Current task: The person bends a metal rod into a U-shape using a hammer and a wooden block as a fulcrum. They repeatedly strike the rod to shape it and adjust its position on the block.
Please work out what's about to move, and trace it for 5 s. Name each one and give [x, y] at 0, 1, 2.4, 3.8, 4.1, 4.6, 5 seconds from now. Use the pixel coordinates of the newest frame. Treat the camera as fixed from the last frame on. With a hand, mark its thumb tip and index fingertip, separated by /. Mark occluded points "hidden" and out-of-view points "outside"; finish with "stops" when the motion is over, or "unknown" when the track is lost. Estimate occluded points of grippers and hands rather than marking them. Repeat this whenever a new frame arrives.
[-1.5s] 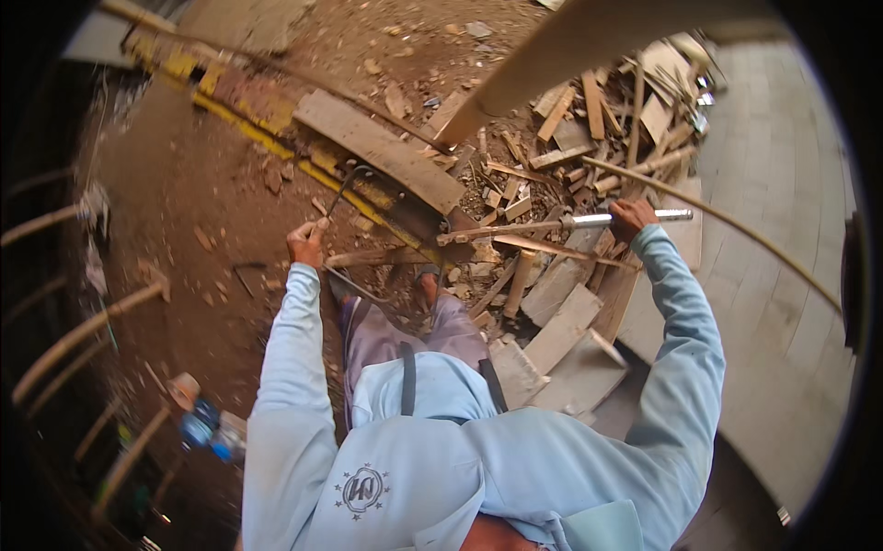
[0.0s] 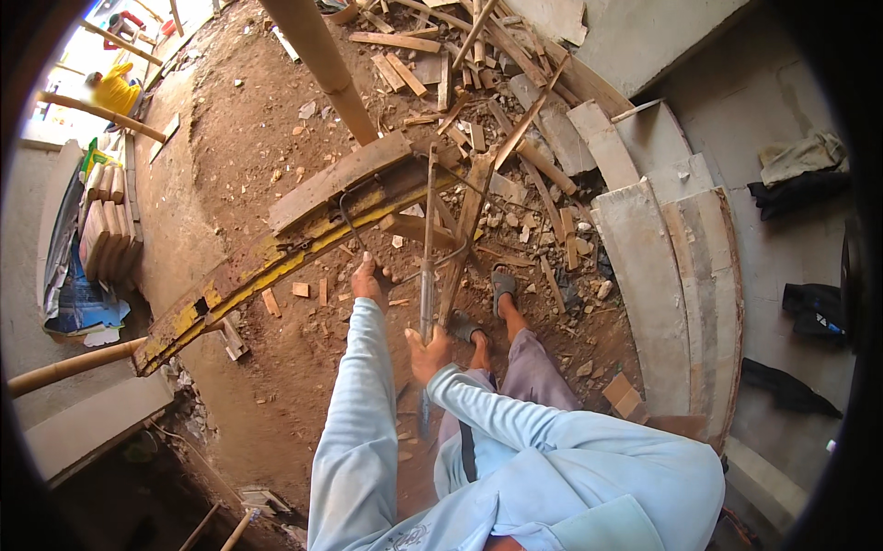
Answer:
bent steel rebar rod: [345, 204] [336, 208] [335, 230] [339, 209] [338, 210] [332, 230] [340, 240]
rebar bending lever with shiny pipe handle: [426, 287] [425, 280] [606, 238] [453, 273] [486, 252] [508, 243] [525, 233]
left hand: [366, 252]/[376, 263] [354, 251]/[366, 272] [353, 263]/[371, 281] [353, 247]/[367, 271] [358, 249]/[370, 265] [353, 264]/[367, 286] [359, 267]/[374, 287]
right hand: [407, 332]/[421, 335] [406, 333]/[422, 342] [653, 265]/[660, 258] [444, 323]/[462, 328] [500, 305]/[509, 308] [540, 282]/[550, 277] [565, 262]/[569, 256]

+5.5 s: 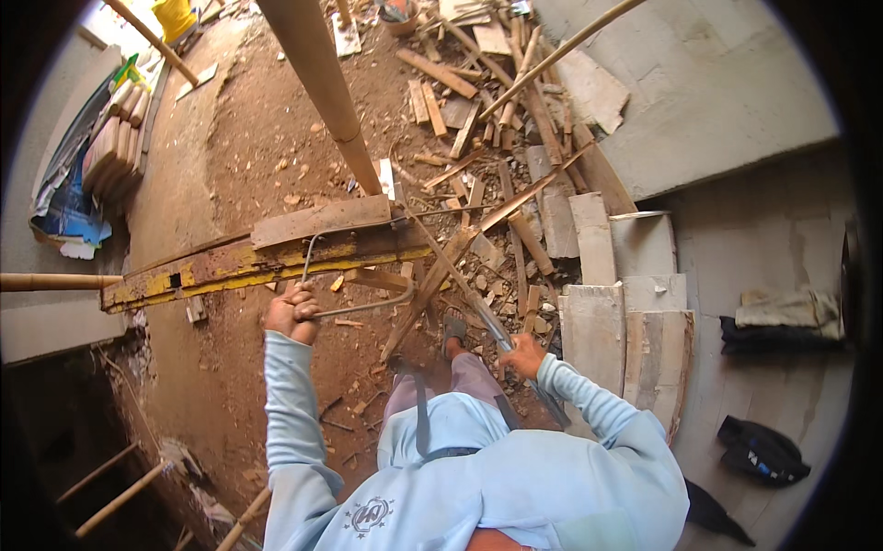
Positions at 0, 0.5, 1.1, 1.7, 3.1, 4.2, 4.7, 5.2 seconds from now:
bent steel rebar rod: [312, 241] [346, 252] [348, 233] [385, 238] [373, 221] [357, 224] stops
rebar bending lever with shiny pipe handle: [486, 314] [505, 332] [479, 334] [490, 283] [456, 270] [440, 275] stops
left hand: [298, 283]/[304, 283] [352, 292]/[353, 292] [349, 252]/[355, 274] [368, 269]/[367, 273] [328, 275]/[340, 285] [313, 278]/[322, 285] stops
right hand: [500, 364]/[505, 356] [504, 388]/[516, 369] [493, 397]/[507, 386] [500, 342]/[516, 335] [434, 273]/[443, 276] [414, 280]/[422, 287] [415, 275]/[429, 282] [415, 278]/[422, 285]

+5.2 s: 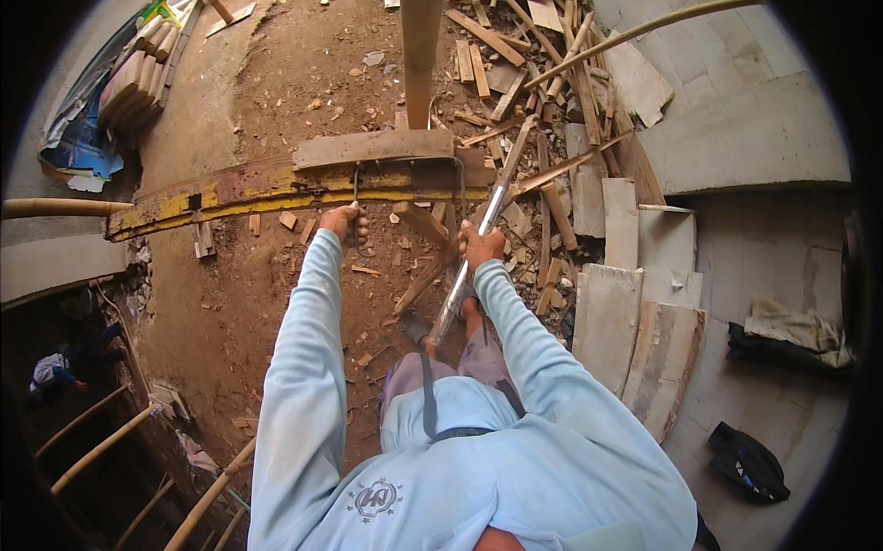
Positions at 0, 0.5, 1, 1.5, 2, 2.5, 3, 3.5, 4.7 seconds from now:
bent steel rebar rod: [410, 158] [468, 140] [465, 141] [465, 167] [463, 168] [468, 158] [428, 169] [403, 165] [421, 150]
rebar bending lever with shiny pipe handle: [487, 220] [523, 235] [528, 229] [498, 240] [493, 235] [510, 223] [487, 192] [539, 193] [512, 188]
left hand: [354, 204]/[362, 212] [375, 205]/[382, 206] [374, 167]/[378, 163] [368, 175]/[360, 172] [369, 186]/[358, 183] [365, 169]/[362, 169] [368, 178]/[344, 148] [329, 189]/[340, 196] [361, 182]/[369, 192]
right hand: [465, 222]/[470, 230] [495, 234]/[492, 247] [504, 216]/[509, 222] [474, 234]/[475, 241] [470, 233]/[479, 240] [472, 230]/[483, 233] [455, 220]/[468, 212] [493, 211]/[505, 205] [482, 201]/[492, 205]

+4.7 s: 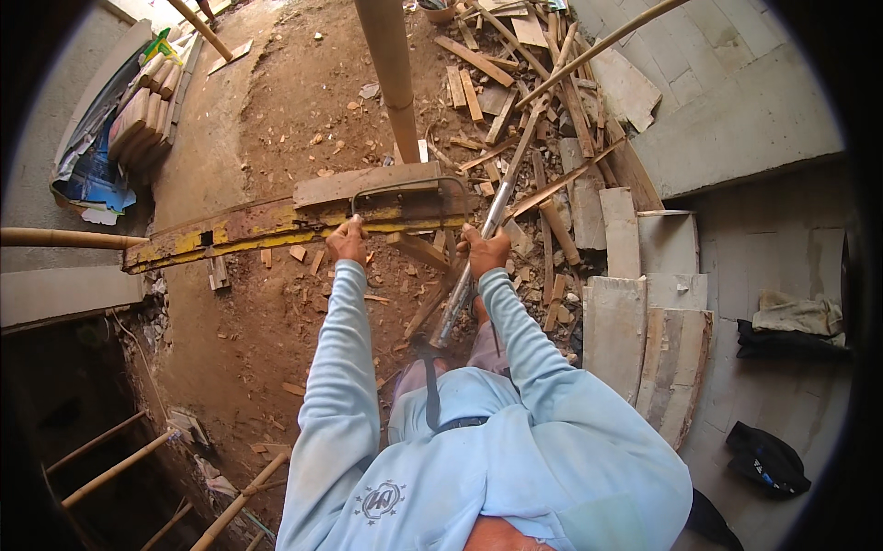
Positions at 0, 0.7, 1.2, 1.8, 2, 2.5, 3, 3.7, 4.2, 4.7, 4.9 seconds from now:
rebar bending lever with shiny pipe handle: [495, 211] [487, 230] [479, 227] [470, 233] [474, 229] [444, 293] [400, 295] [371, 279] [353, 264] [348, 261] [343, 257]
left hand: [355, 217]/[363, 226] [368, 220]/[372, 227] [359, 220]/[360, 231] [351, 221]/[354, 233] [351, 218]/[356, 233] [351, 215]/[353, 228] [355, 217]/[356, 231] [346, 218]/[346, 231] [350, 217]/[351, 230] [342, 216]/[340, 226] [340, 219]/[337, 227]
right hand: [467, 226]/[478, 229] [464, 231]/[477, 238] [457, 231]/[465, 238] [448, 232]/[453, 244] [451, 234]/[462, 246] [413, 326]/[415, 334] [371, 323]/[373, 332] [333, 302]/[334, 304] [321, 288]/[320, 291] [323, 303]/[320, 307] [321, 296]/[317, 301]

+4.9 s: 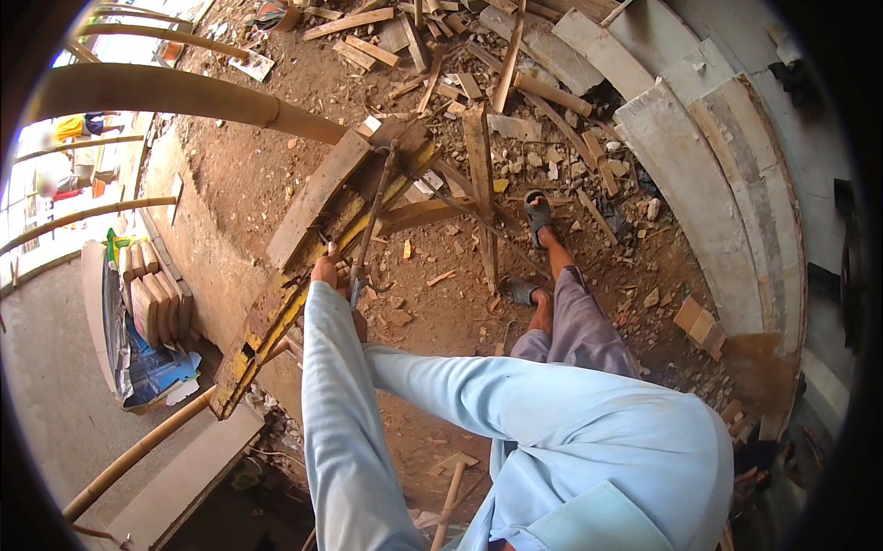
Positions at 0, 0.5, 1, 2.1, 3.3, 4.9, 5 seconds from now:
bent steel rebar rod: [353, 180] [351, 184] [354, 187] [355, 182] [353, 189] [354, 190] [337, 188]
rebar bending lever with shiny pipe handle: [356, 278] [350, 278] [351, 277] [433, 271] [446, 269] [524, 190] [532, 180]
left hand: [334, 246]/[340, 254] [333, 242]/[341, 264] [336, 243]/[343, 266] [333, 241]/[352, 260] [328, 249]/[342, 265] [330, 252]/[344, 266] [306, 246]/[323, 255]
right hand: [362, 328]/[365, 334] [354, 315]/[356, 324] [353, 316]/[356, 328] [421, 315]/[448, 331] [442, 325]/[459, 323] [569, 234]/[573, 225] [566, 221]/[566, 209]

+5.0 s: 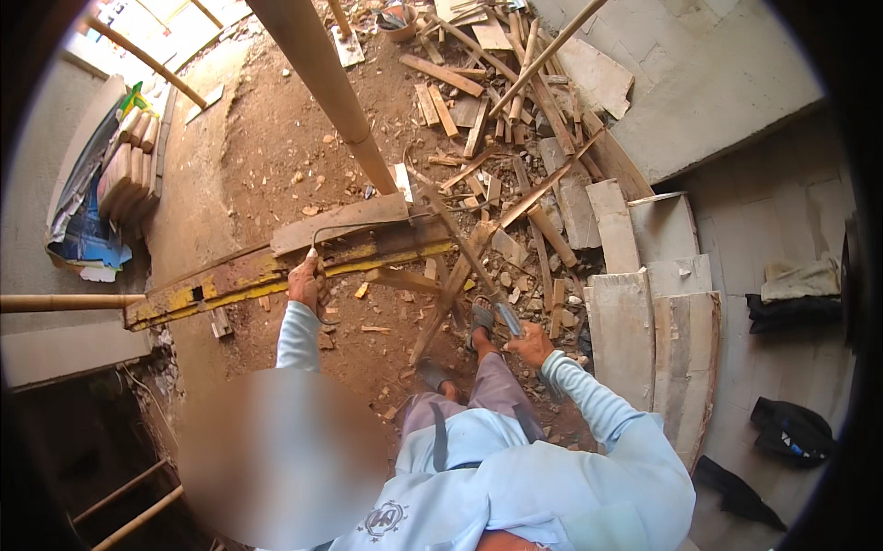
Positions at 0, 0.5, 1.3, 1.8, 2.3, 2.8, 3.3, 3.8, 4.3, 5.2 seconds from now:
bent steel rebar rod: [362, 225] [381, 253] [384, 259] [384, 256] [387, 252] [341, 275] [337, 162] [415, 202] [419, 206] [411, 214]
rebar bending lever with shiny pipe handle: [499, 303] [509, 325] [481, 325] [454, 346] [454, 335] [468, 229] [503, 233] [465, 303] [475, 294] [469, 295]
left hand: [311, 252]/[319, 267] [332, 283]/[341, 287] [338, 275]/[351, 285] [329, 284]/[340, 292] [328, 293]/[345, 301] [289, 270]/[303, 288] [257, 259]/[268, 255] [328, 258]/[325, 254] [354, 242]/[351, 244] [336, 252]/[332, 256]
right hand: [507, 345]/[512, 335] [516, 359]/[523, 343] [493, 361]/[502, 367] [459, 377]/[467, 390] [458, 376]/[474, 368] [468, 274]/[485, 249] [457, 274]/[483, 272] [440, 311]/[450, 316] [453, 303]/[462, 307] [447, 299]/[452, 308]

